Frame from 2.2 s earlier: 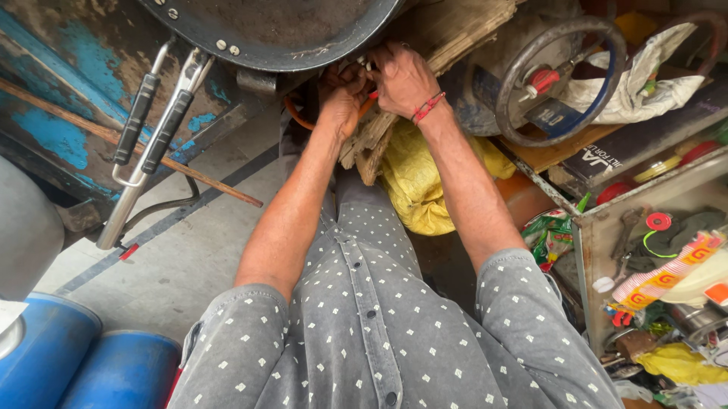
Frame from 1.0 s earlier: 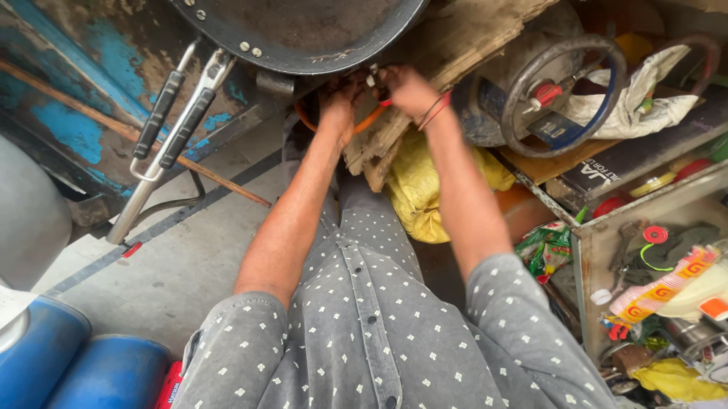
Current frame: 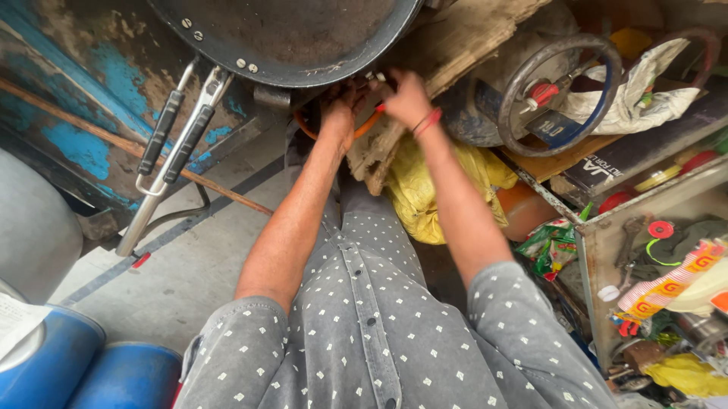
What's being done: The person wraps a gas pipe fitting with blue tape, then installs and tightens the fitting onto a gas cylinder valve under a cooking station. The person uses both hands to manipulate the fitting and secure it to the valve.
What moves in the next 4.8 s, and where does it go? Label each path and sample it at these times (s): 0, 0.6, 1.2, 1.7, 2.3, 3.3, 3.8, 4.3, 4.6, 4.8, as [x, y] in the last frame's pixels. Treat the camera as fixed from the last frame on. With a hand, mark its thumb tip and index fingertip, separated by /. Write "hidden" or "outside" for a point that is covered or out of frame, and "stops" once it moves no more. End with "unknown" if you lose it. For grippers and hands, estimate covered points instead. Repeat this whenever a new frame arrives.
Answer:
metal gas valve fitting with red knob: [377, 87] [372, 83] [382, 85] [382, 86] [376, 82] [373, 84] [377, 76] [370, 70] [380, 82] [377, 81]
left hand: [349, 84]/[355, 76] [359, 86]/[357, 78] [357, 94]/[359, 77] [368, 88]/[367, 74] [357, 91]/[362, 78] [366, 89]/[366, 77] [370, 90]/[378, 75] [348, 75]/[350, 68] [352, 76]/[357, 69] [349, 69]/[354, 69]
right hand: [373, 89]/[384, 84] [371, 92]/[380, 90] [383, 96]/[392, 86] [388, 85]/[389, 80] [380, 85]/[385, 75] [373, 71]/[375, 73] [382, 88]/[377, 67] [369, 77]/[377, 70] [383, 63]/[374, 71] [376, 60]/[367, 67]

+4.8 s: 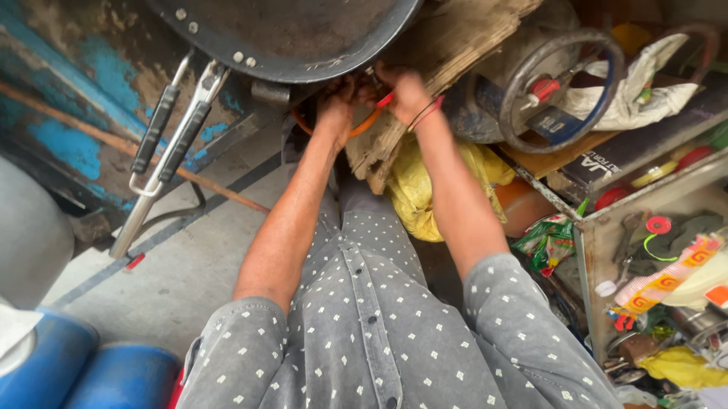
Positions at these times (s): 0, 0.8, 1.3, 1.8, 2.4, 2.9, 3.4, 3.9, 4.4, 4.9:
metal gas valve fitting with red knob: [379, 86] [376, 90] [366, 75] [376, 85] [361, 76] [361, 87] [352, 78] [348, 79] [353, 75] [359, 92]
left hand: [351, 75]/[356, 75] [348, 82]/[354, 76] [346, 74]/[354, 73] [351, 74]/[365, 84] [339, 75]/[350, 78] [334, 82]/[340, 78] [336, 83]/[338, 76] [336, 94]/[345, 79] [329, 113]/[338, 92] [346, 81]/[346, 71]
right hand: [378, 66]/[369, 73] [375, 72]/[371, 80] [363, 81]/[373, 68] [373, 64]/[367, 72] [363, 76]/[367, 72] [359, 75]/[352, 78] [354, 86]/[358, 73] [352, 85]/[358, 69] [355, 88]/[360, 80] [359, 72]/[356, 83]

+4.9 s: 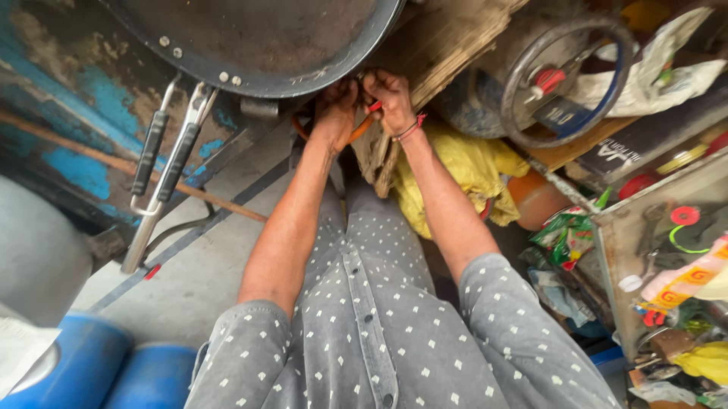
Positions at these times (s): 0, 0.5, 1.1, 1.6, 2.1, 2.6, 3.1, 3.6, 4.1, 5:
metal gas valve fitting with red knob: [366, 95] [363, 82] [368, 79] [373, 89] [373, 81] [372, 90] [373, 91] [374, 87] [374, 72] hidden
left hand: [354, 84]/[354, 75] [362, 91]/[356, 74] [350, 91]/[348, 81] [355, 98]/[353, 78] [356, 102]/[360, 83] [364, 104]/[356, 79] [358, 91]/[359, 80] [365, 88]/[363, 77] [361, 71]/[359, 61] [358, 187]/[352, 176]
right hand: [366, 75]/[363, 87] [372, 64]/[369, 84] [369, 97]/[378, 79] [371, 79]/[371, 86] [374, 102]/[386, 72] [370, 107]/[379, 75] [368, 110]/[387, 67] [374, 111]/[383, 69] [368, 97]/[382, 45] [528, 94]/[563, 49]

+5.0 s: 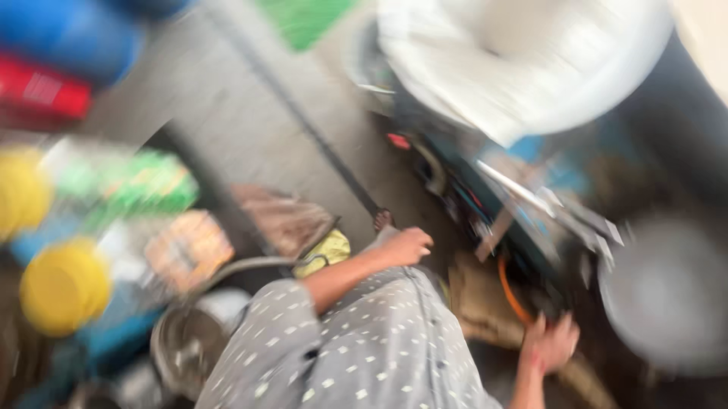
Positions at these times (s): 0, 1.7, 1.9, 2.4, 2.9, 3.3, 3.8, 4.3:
left hand: [429, 251]/[430, 243] [354, 294]/[361, 291] [326, 265]/[331, 265] [271, 240]/[276, 240] [283, 323]/[283, 323] [337, 342]/[342, 342] [317, 345]/[322, 335] [286, 344]/[289, 333]
right hand: [540, 306]/[569, 305] outside outside/[38, 228] [26, 308]/[59, 297] outside/[20, 404] outside unknown

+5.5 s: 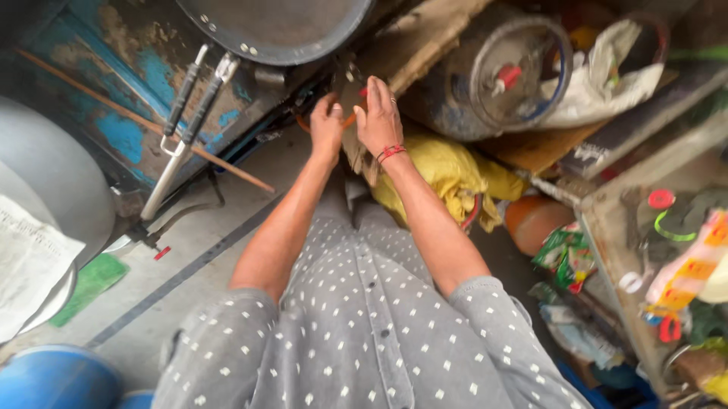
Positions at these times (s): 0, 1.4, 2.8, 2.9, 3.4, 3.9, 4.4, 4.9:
metal gas valve fitting with red knob: [356, 80] [372, 89] [388, 86] [390, 88] [386, 79] [382, 86] [383, 88] [387, 106]
left hand: [337, 104]/[339, 94] [363, 93]/[362, 87] [370, 89]/[369, 83] [370, 89]/[368, 82] [368, 85]/[382, 82] [369, 87]/[369, 81] [371, 95]/[370, 88] [373, 98]/[378, 93]
right hand: [358, 104]/[374, 72] [375, 108]/[379, 80] [381, 94]/[392, 88] [380, 92]/[386, 86] [390, 86]/[394, 67] [383, 79]/[381, 93] [387, 81]/[390, 89] [394, 85]/[387, 98]

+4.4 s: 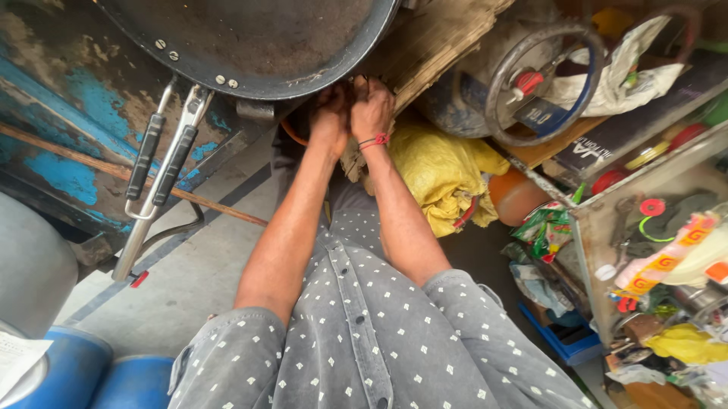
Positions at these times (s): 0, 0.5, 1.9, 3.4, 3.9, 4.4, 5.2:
metal gas valve fitting with red knob: [356, 89] [361, 109] [357, 119] [270, 92] [252, 79] [256, 69] [284, 81]
left hand: [340, 91]/[339, 82] [343, 97]/[349, 91] [351, 111]/[360, 104] [241, 102]/[251, 95] [237, 87]/[244, 75] [247, 86]/[246, 63] [270, 76]/[269, 68]
right hand: [360, 79]/[363, 88] [367, 80]/[359, 95] [343, 139]/[374, 120] [271, 108]/[279, 86] [258, 93]/[258, 74] [258, 80]/[257, 64] [283, 58]/[279, 67]

